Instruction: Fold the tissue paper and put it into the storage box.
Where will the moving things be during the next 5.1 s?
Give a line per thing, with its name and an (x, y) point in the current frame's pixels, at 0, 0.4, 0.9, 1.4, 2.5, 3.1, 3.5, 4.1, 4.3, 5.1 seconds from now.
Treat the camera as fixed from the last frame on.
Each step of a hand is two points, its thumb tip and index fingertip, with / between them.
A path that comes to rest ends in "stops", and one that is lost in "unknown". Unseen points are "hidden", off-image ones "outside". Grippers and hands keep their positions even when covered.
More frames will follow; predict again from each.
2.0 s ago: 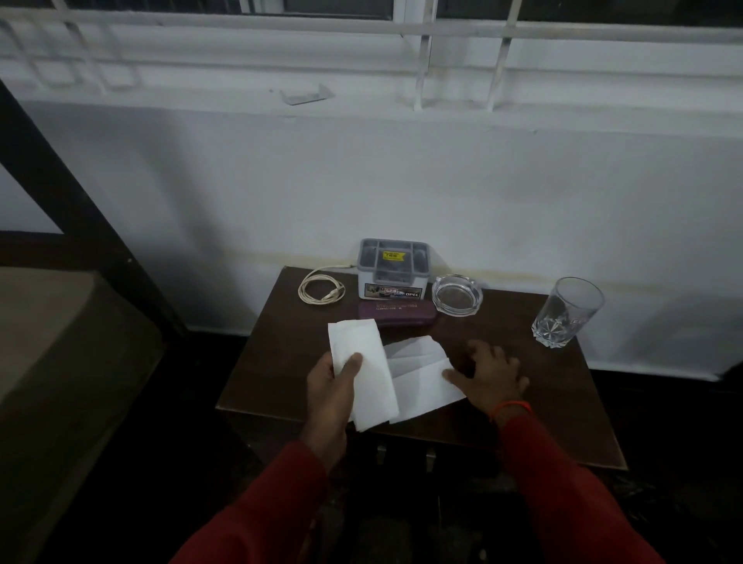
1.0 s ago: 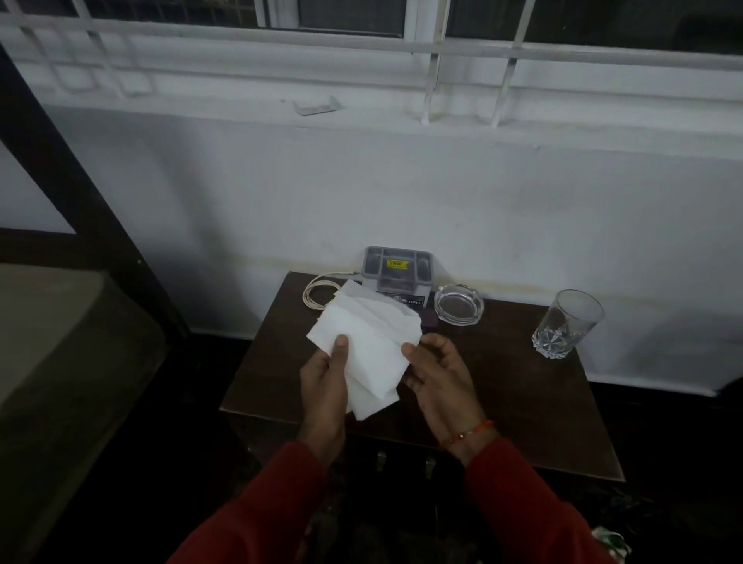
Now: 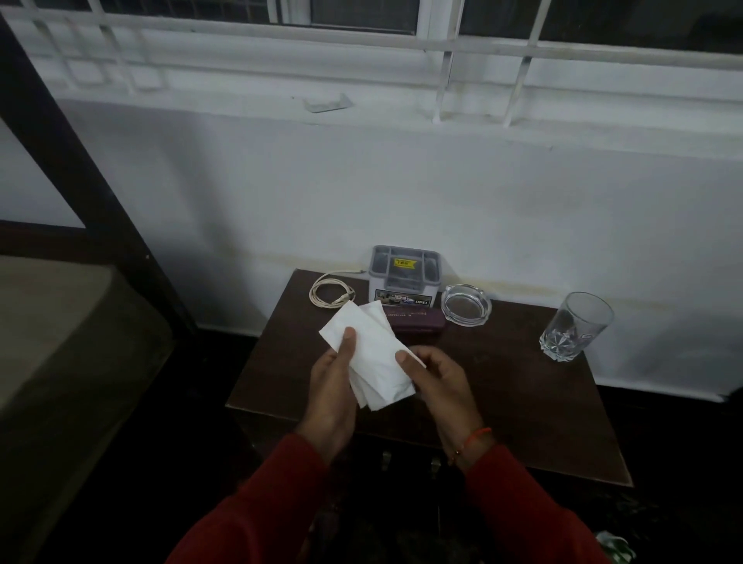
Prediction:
white folded tissue: (374, 352) (425, 317) (449, 248) (436, 254) stops
white folded tissue: (368, 390) (352, 341) (334, 325) (355, 330) (345, 287) (346, 299) (370, 295) (394, 217) (388, 205) (367, 226)
left hand: (354, 330)/(367, 335) (335, 312)/(351, 321) (332, 314)/(357, 321) (362, 326)/(365, 322) (342, 316)/(344, 302) (340, 310)/(360, 301) (354, 318)/(356, 302) (359, 326)/(357, 315) stops
right hand: (398, 356)/(399, 354) (451, 318)/(455, 309) (469, 235)/(466, 223) (431, 230)/(447, 217) (396, 302)/(398, 298) (401, 305)/(397, 307) (412, 298)/(408, 302) (437, 217)/(432, 206) (435, 206)/(427, 197) (414, 229)/(407, 215)

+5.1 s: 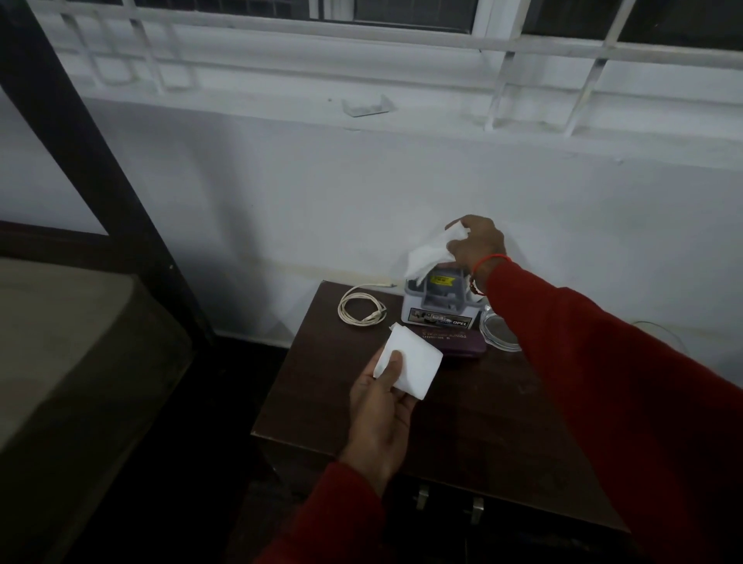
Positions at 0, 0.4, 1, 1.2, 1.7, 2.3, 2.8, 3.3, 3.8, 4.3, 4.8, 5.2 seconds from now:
white folded tissue: (411, 362) (413, 362) (417, 363) (438, 367) (447, 349) (471, 252) (461, 257) (450, 251) (452, 260) (439, 265) (449, 261) (449, 261)
clear drinking glass: (658, 338) (658, 338) (658, 338) (658, 338) (658, 338) (658, 338) (658, 338) (658, 338) (658, 338) (658, 338) (658, 338) (647, 363)
left hand: (403, 355)/(401, 343) (405, 355)/(405, 343) (408, 354)/(411, 337) (417, 357)/(425, 334) (421, 354)/(419, 331) (415, 357)/(416, 344) (415, 358)/(419, 347) (411, 356)/(418, 345) (416, 358)/(422, 348) (414, 357)/(421, 347) (413, 345)/(413, 333) (419, 349)/(423, 336)
right hand: (458, 245)/(449, 229) (468, 248)/(453, 237) (435, 247)/(433, 234) (430, 329)/(412, 326) (465, 322)/(456, 313) (485, 214)/(468, 215) (476, 222)/(454, 225) (480, 231)/(464, 231) (485, 239)/(458, 240) (460, 257)/(433, 256) (501, 251)/(493, 243) (611, 360)/(631, 316)

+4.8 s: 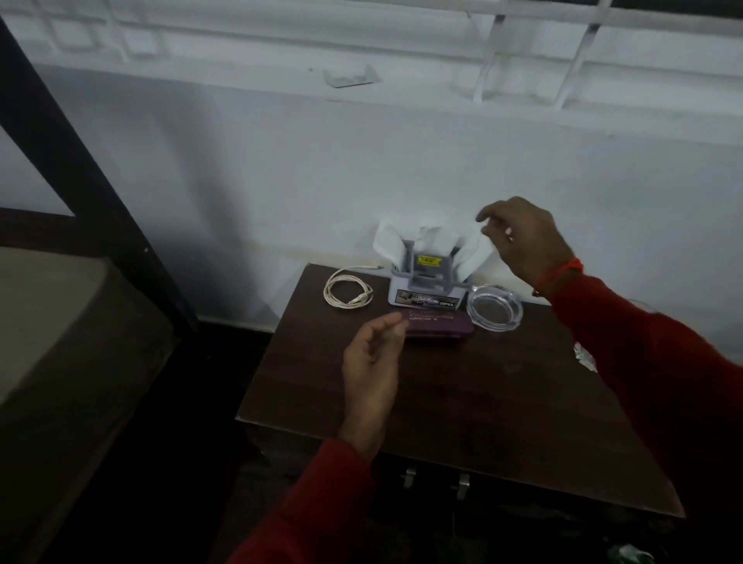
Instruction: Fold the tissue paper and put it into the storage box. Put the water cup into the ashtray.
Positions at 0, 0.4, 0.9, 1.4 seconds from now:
clear drinking glass: (586, 356) (625, 337) (591, 303) (514, 287)
left hand: (400, 326)/(400, 314) (406, 330)/(410, 317) (412, 332)/(418, 321) (405, 332)/(412, 320)
right hand: (490, 230)/(481, 221) (597, 337)/(617, 294) (582, 308)/(587, 270) (504, 286)/(514, 243)

